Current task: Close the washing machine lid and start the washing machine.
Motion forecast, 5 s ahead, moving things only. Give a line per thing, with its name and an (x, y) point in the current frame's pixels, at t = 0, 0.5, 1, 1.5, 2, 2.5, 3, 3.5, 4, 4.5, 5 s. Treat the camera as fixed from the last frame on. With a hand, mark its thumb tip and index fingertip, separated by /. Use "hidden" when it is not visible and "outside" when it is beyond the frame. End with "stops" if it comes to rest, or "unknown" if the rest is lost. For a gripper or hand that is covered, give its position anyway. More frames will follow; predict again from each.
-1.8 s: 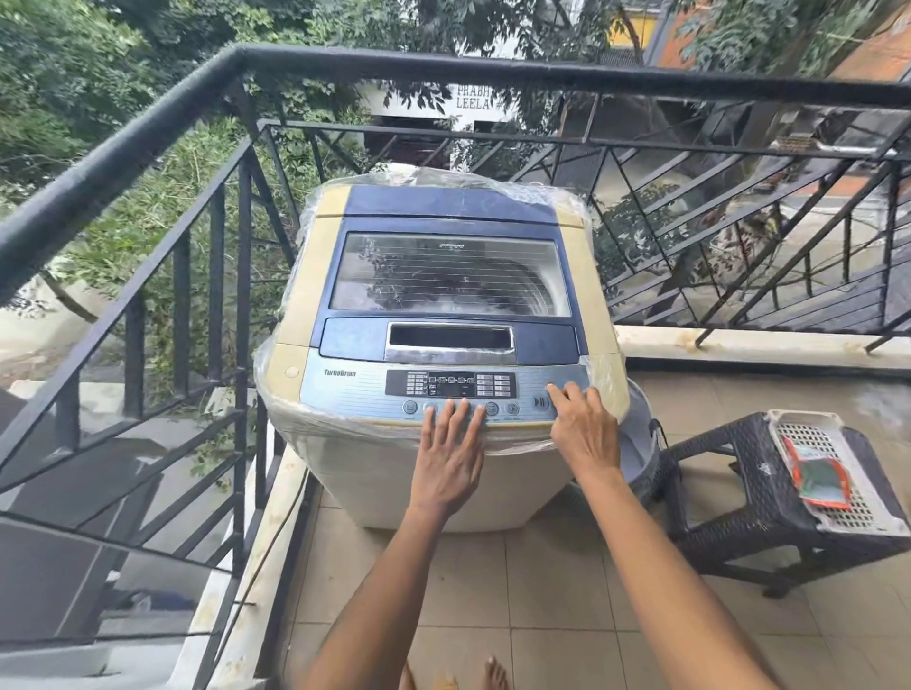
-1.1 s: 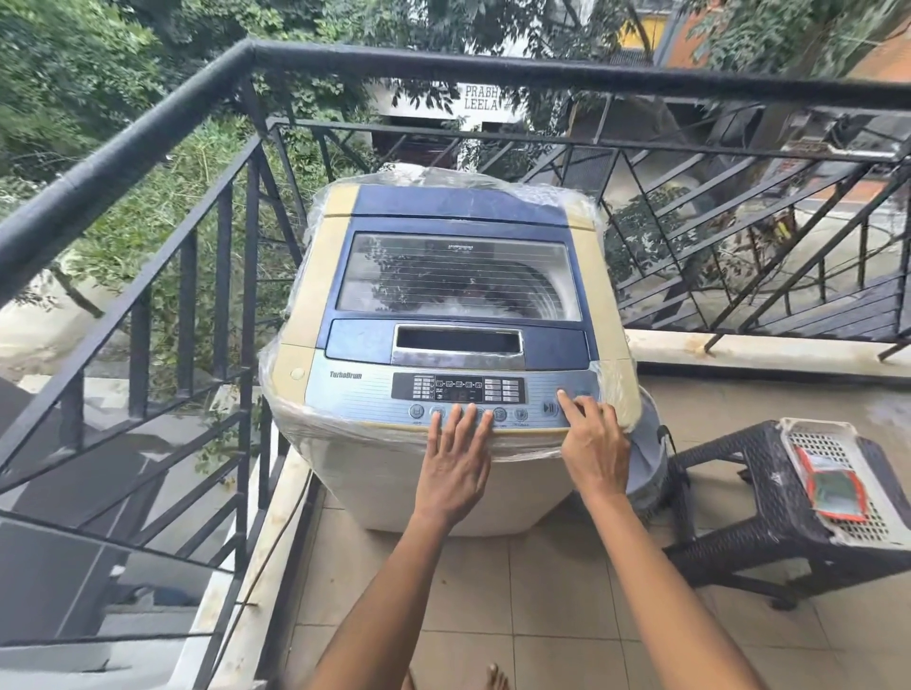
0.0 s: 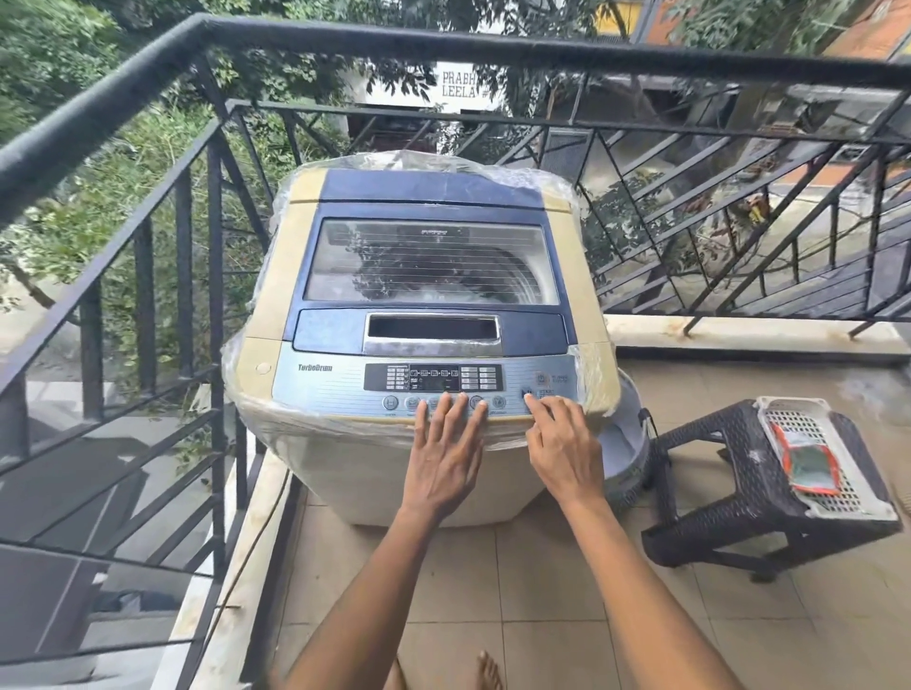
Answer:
left hand: (479, 443)/(479, 405) (478, 438)/(478, 407) (396, 316)/(433, 334) (405, 277)/(445, 305) (399, 287)/(445, 311) (396, 288)/(438, 312) (389, 290)/(432, 314) stops
right hand: (541, 423)/(532, 400) (537, 421)/(534, 407) (454, 313)/(432, 327) (458, 298)/(427, 317) (458, 297)/(427, 319) (460, 297)/(429, 320) (461, 297)/(430, 315) (462, 297)/(430, 315) (462, 294)/(430, 312) stops

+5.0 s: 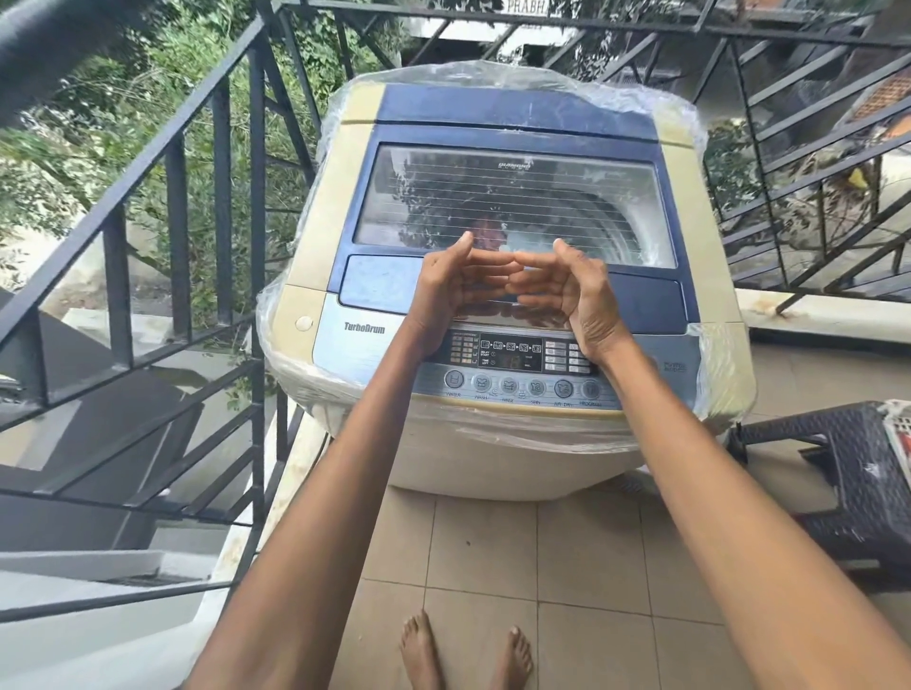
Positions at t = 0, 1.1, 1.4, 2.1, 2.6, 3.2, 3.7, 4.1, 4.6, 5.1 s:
left hand: (473, 238)/(513, 265) (472, 235)/(512, 255) (472, 235)/(513, 251) (466, 252)/(511, 279) (462, 253)/(510, 283) (469, 252)/(511, 283) (479, 257)/(512, 281) stops
right hand: (554, 243)/(511, 260) (555, 242)/(514, 258) (549, 244)/(513, 259) (550, 267)/(511, 283) (555, 266)/(513, 281) (549, 265)/(511, 281) stops

